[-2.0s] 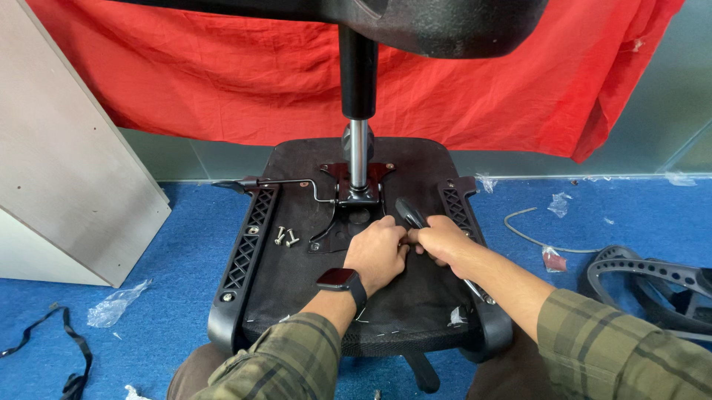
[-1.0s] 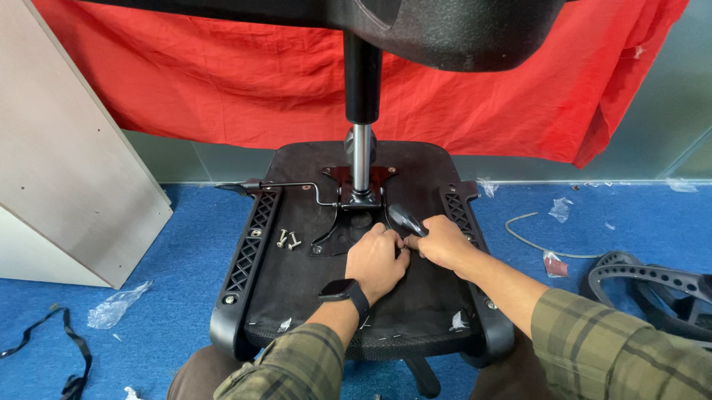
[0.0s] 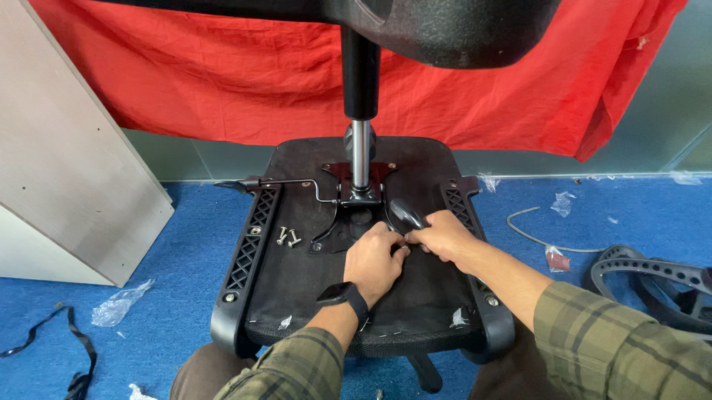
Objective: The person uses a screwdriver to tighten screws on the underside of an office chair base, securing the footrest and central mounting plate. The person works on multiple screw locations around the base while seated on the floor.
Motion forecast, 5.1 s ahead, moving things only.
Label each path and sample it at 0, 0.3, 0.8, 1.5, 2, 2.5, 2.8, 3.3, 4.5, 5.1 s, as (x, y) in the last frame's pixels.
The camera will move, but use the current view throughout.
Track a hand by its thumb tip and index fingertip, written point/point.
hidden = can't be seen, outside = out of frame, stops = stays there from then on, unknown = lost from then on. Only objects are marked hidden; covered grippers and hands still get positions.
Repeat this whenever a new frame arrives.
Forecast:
black-handled screwdriver: (426, 230) (426, 229) (435, 172) (428, 189) (426, 190) (425, 189) (433, 188) (432, 189) stops
right hand: (406, 238)/(418, 243) (405, 238)/(418, 242) (425, 172)/(433, 171) (430, 190)/(440, 146) (429, 190)/(439, 148) (419, 173)/(429, 158) (422, 167)/(445, 161) (421, 169)/(443, 163) (419, 174)/(434, 166) (428, 178)/(432, 166)

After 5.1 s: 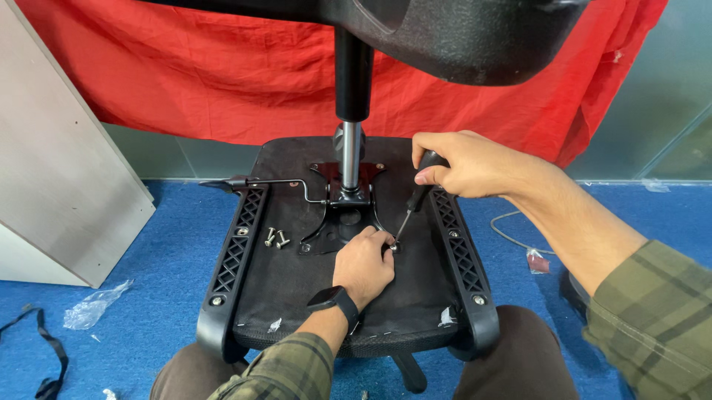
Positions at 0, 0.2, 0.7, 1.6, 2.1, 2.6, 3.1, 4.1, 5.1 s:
black-handled screwdriver: (419, 192) (422, 192) (423, 191) (423, 187) (411, 192) (417, 187) (412, 189) (437, 181) (440, 285)
left hand: (390, 251)/(391, 244) (389, 250)/(391, 228) (391, 250)/(396, 228) (389, 249)/(388, 228) (389, 248)/(389, 235) (389, 248)/(388, 235) (389, 248)/(392, 228) (389, 249)/(388, 231) (379, 234)/(383, 230)
right hand: (419, 181)/(423, 169) (423, 182)/(424, 168) (411, 170)/(440, 166) (412, 164)/(449, 168) (410, 178)/(415, 159) (413, 168)/(411, 138) (412, 171)/(405, 148) (435, 147)/(459, 152) (426, 238)/(442, 240)

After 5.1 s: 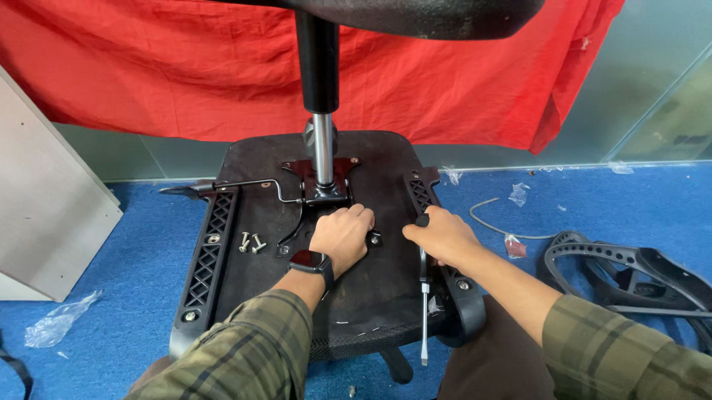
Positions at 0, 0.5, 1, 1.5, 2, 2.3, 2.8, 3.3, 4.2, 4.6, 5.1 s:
black-handled screwdriver: (424, 278) (423, 282) (426, 281) (426, 286) (422, 297) (456, 254) (479, 245) (465, 242) (438, 237) (416, 260) (424, 197)
black office chair: (326, 230) (328, 232) (328, 233) (328, 232) (327, 235) (326, 234) (327, 234) (328, 223) (330, 209) (334, 211) (345, 213)
left hand: (361, 230)/(366, 226) (367, 231)/(368, 231) (308, 232)/(293, 231) (299, 239)/(290, 226) (302, 239)/(290, 225) (350, 245)/(336, 240) (371, 262)/(355, 242) (352, 266)/(346, 240) (331, 229)/(316, 226) (354, 239)/(342, 241) (327, 232)/(320, 234)
right hand: (409, 232)/(425, 233) (409, 233)/(424, 239) (407, 233)/(423, 235) (409, 238)/(423, 239) (403, 249)/(412, 255) (439, 207)/(444, 207) (427, 221)/(442, 223) (428, 232)/(427, 182) (397, 257)/(413, 238) (363, 270)/(381, 269) (410, 131)/(419, 152)

